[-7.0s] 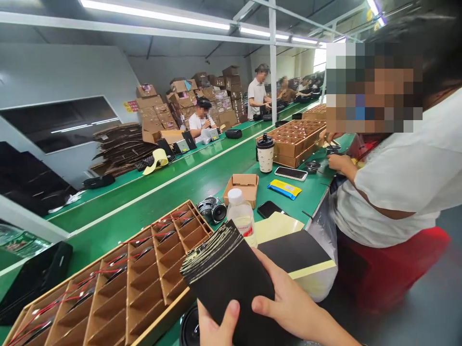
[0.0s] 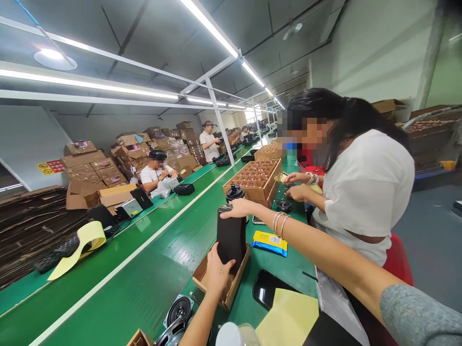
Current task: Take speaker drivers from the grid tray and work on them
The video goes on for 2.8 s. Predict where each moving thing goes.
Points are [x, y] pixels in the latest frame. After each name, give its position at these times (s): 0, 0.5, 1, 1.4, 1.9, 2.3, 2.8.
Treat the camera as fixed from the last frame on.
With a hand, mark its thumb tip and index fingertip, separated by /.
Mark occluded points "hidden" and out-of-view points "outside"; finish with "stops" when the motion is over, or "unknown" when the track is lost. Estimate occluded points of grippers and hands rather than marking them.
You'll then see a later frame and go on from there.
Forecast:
bunch of speaker drivers: [175, 325] [175, 325] [175, 325] [193, 334] [181, 306] [212, 274] [215, 277]
right hand: [222, 218]/[231, 210] [225, 231]/[226, 212] [223, 229]/[228, 220] [226, 233]/[229, 211] [226, 233]/[229, 213] [225, 232]/[228, 213] [225, 224]/[228, 213]

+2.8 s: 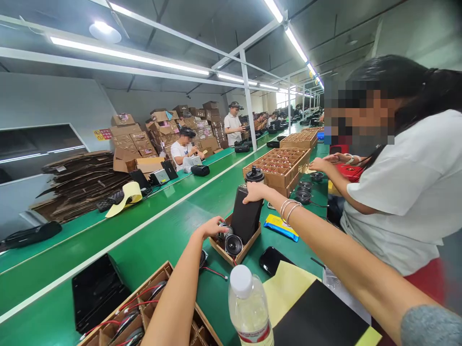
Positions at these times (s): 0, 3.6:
right hand: [243, 200]/[247, 191] outside

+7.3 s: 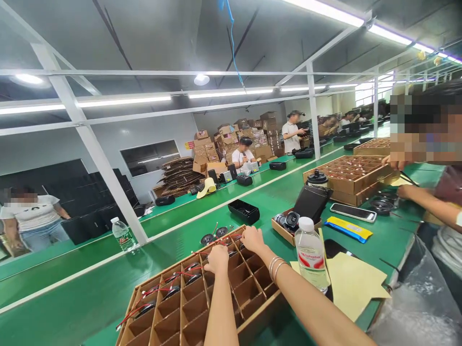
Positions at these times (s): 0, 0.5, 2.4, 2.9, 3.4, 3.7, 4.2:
black speaker driver with red wire: [219, 259] [221, 230] outside stops
black speaker driver with red wire: [248, 242] [246, 223] outside stops
left hand: [227, 248]/[221, 250] [216, 218]/[211, 221] unknown
right hand: [241, 237]/[244, 236] [245, 207]/[245, 212] unknown

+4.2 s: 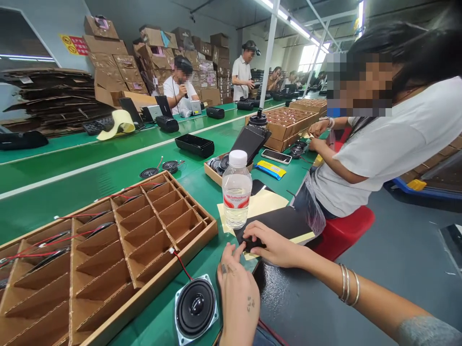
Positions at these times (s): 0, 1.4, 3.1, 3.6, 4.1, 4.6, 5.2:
black speaker driver with red wire: [196, 308] [196, 308] [196, 308] [196, 308] [196, 308] [201, 308] [203, 315]
thin black foam strip: hidden hidden outside outside [290, 329] [245, 293] [204, 289]
left hand: [236, 273]/[239, 248] [262, 257]/[266, 237] unknown
right hand: [253, 251]/[244, 244] [277, 210]/[284, 157] outside/[250, 302] [291, 339]/[281, 328] [263, 291]/[259, 284] [203, 287]/[207, 290] [196, 285]/[199, 293]

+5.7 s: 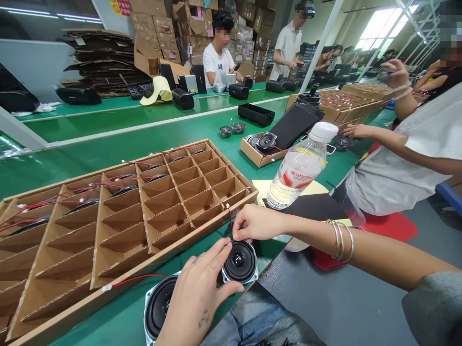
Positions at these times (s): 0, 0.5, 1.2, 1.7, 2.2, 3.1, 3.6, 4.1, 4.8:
thin black foam strip: [242, 240] [254, 231] [279, 241] [285, 267] [283, 262] [279, 240] [288, 271] [274, 253] [263, 238]
left hand: [229, 281]/[232, 244] [227, 271]/[225, 243] [239, 266]/[236, 237] [239, 265]/[240, 236] [243, 273]/[235, 232] [239, 291]/[240, 247] [238, 290]/[245, 245] [247, 272]/[239, 230] [236, 300]/[236, 247]
right hand: [235, 237]/[236, 243] [279, 231]/[266, 232] [335, 250]/[322, 252] [347, 305]/[337, 312] [335, 266]/[324, 269] [323, 241]/[323, 244] [337, 304]/[335, 305] [315, 269]/[309, 272] [292, 238]/[292, 237]

